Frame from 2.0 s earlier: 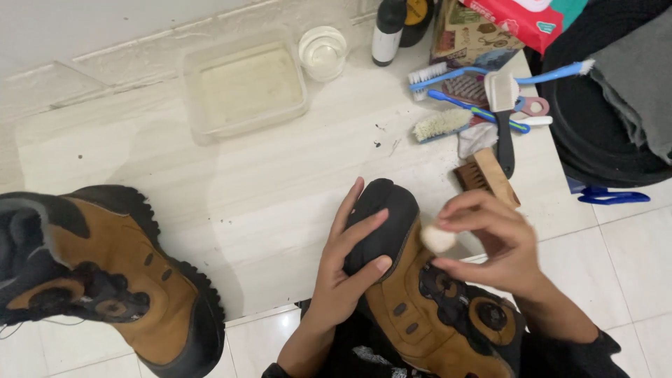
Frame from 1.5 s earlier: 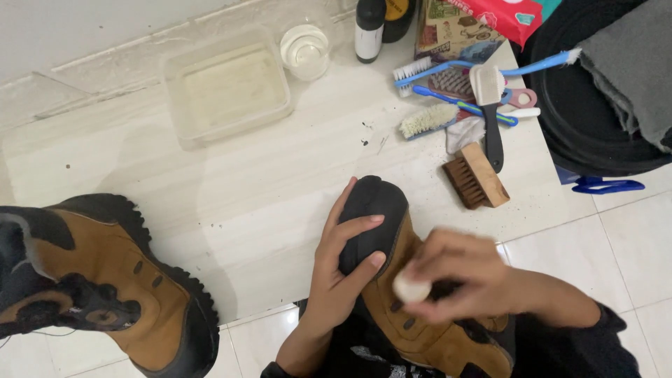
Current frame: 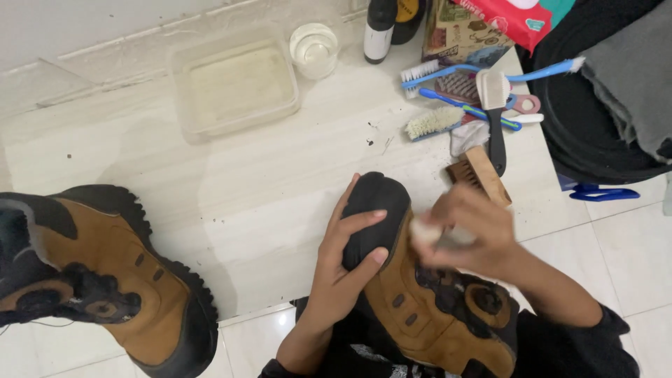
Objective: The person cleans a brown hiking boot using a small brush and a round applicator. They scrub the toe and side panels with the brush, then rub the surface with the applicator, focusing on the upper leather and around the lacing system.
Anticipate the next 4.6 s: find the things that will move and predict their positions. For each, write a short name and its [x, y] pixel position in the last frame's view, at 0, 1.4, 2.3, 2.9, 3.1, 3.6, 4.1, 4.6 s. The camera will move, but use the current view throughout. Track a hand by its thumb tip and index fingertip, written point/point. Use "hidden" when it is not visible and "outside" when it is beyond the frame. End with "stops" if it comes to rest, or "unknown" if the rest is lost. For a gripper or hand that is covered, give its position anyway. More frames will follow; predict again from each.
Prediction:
small round white applicator: [425, 231] [418, 245] [411, 266] [407, 270] [395, 295] [402, 292] [423, 237] [412, 252]
right hand: [410, 243]/[422, 229] [405, 273]/[417, 255] [397, 283]/[407, 267] [394, 282]/[405, 267] [388, 299]/[402, 287] [391, 294]/[402, 278] [421, 254]/[416, 233] [414, 255]/[411, 240]

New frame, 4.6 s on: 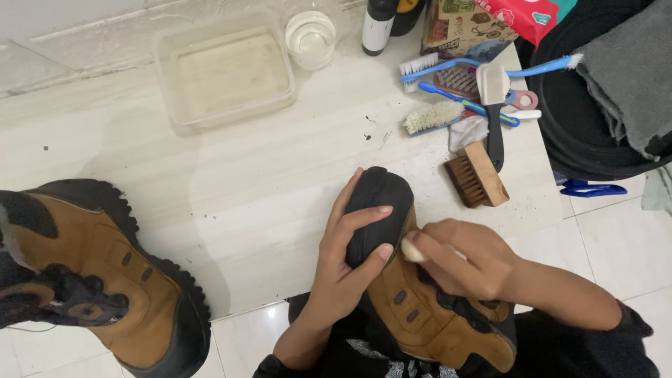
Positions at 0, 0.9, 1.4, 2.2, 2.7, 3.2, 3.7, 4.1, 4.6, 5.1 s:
brown hiking boot with black toe cap: [423, 282] [423, 276] [422, 277] [420, 288] [428, 293] [459, 300] [462, 296] [459, 293] [449, 281] [444, 271]
small round white applicator: [414, 249] [417, 242] [411, 253] [456, 180] [435, 165] stops
wooden block brush with brown bristles: [477, 175] [477, 175] [477, 175] [477, 175] [483, 176] [530, 216] [495, 245] [496, 221] [496, 200] [508, 199]
left hand: [388, 242]/[389, 212] [386, 241]/[387, 211] [385, 243]/[386, 215] [384, 246]/[385, 208] [380, 285]/[353, 211] [422, 297]/[401, 202] [424, 272]/[410, 194] [419, 269]/[404, 193] [398, 252]/[382, 189] [399, 247]/[386, 190]
right hand: [416, 252]/[414, 237] [432, 248]/[418, 231] [428, 271]/[405, 268] [458, 187]/[451, 185] [462, 177]/[503, 150] [525, 236]/[566, 198] [492, 244]/[490, 226] [501, 212]/[499, 201] [510, 204]/[513, 172] [535, 322]/[510, 253]

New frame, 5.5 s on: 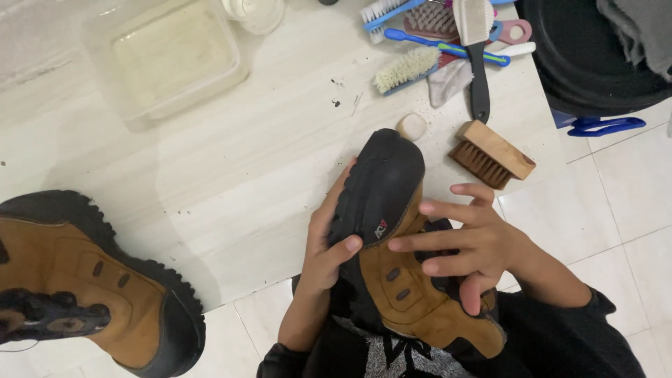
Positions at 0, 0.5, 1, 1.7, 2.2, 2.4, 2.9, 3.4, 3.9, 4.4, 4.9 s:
brown hiking boot with black toe cap: [407, 253] [405, 255] [402, 256] [373, 267] [374, 267] [371, 267] [353, 262] [342, 251] [331, 240] [324, 242] [322, 240]
small round white applicator: [412, 127] [412, 127] [412, 127] [412, 127] [420, 161] [423, 176] [432, 214] [428, 230] [388, 233] [391, 259] [392, 272]
left hand: [361, 232]/[352, 166] [361, 239]/[347, 162] [359, 241]/[348, 163] [296, 210]/[305, 171] [299, 212]/[308, 177] [298, 212]/[309, 179] [280, 206]/[279, 171] [302, 358]/[363, 300] [286, 352]/[372, 310] [286, 350]/[362, 307] [297, 344]/[360, 303]
right hand: [476, 317]/[429, 266] [491, 308]/[460, 219] [482, 319]/[428, 251] [420, 159]/[408, 132] [407, 149]/[382, 138] [409, 149]/[394, 137] [416, 220]/[388, 223] [420, 242]/[390, 237] [384, 250]/[379, 216] [385, 269]/[378, 239] [386, 272]/[372, 254]

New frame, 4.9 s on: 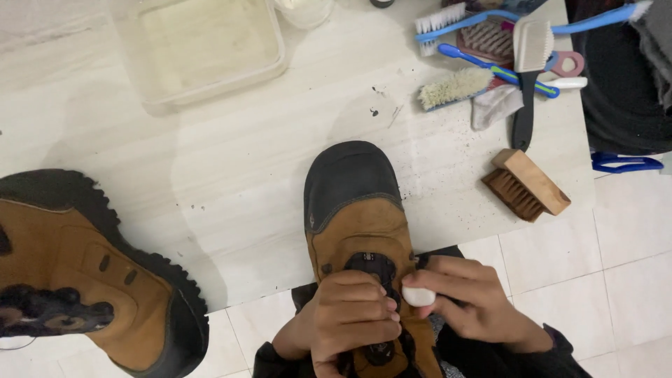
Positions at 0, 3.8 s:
small round white applicator: [419, 295] [414, 254]
left hand: outside/[397, 332] outside
right hand: [417, 296]/[407, 277] [411, 260]/[404, 238]

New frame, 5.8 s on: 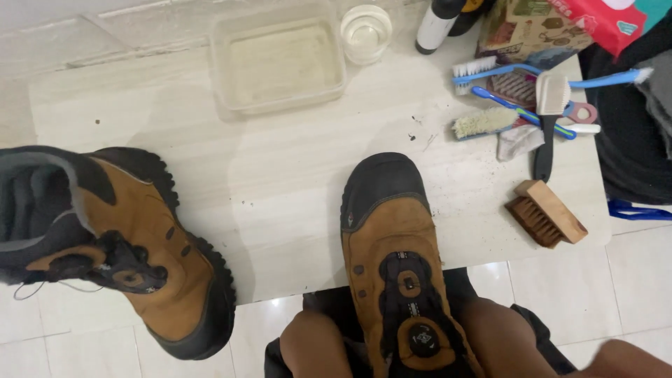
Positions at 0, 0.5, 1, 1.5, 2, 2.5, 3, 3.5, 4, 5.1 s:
small round white applicator: hidden hidden [477, 256] [393, 232] [373, 235] hidden hidden hidden hidden hidden

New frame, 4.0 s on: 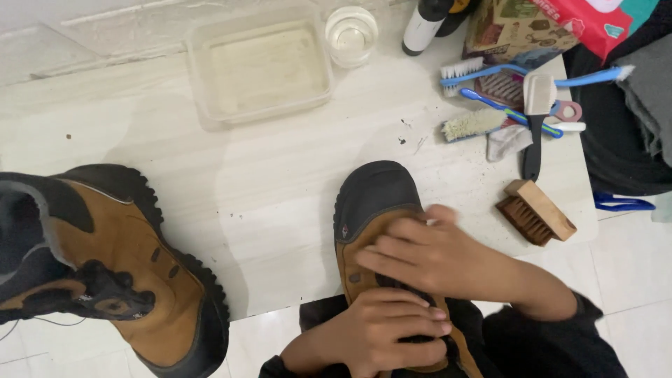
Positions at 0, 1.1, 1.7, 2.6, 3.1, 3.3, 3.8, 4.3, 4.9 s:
brown hiking boot with black toe cap: [394, 274] [390, 274] [389, 275] [384, 275] stops
small round white applicator: hidden hidden [447, 266] [438, 257] [442, 270] [429, 251] [422, 246] [421, 242] [429, 256]
left hand: outside/[442, 353] [439, 363]/[441, 349] [399, 375]/[448, 315] [397, 366]/[436, 321] [394, 365]/[432, 321] [402, 357]/[434, 320] [422, 340]/[434, 321] [437, 320]/[434, 319] [404, 356]/[433, 321]
right hand: [394, 250]/[369, 252] [407, 236]/[374, 241] [449, 277]/[442, 251] [439, 257]/[432, 239] [444, 266]/[433, 249] [432, 250]/[427, 236] [430, 245]/[424, 234] [430, 242]/[420, 230] [438, 256]/[427, 240]

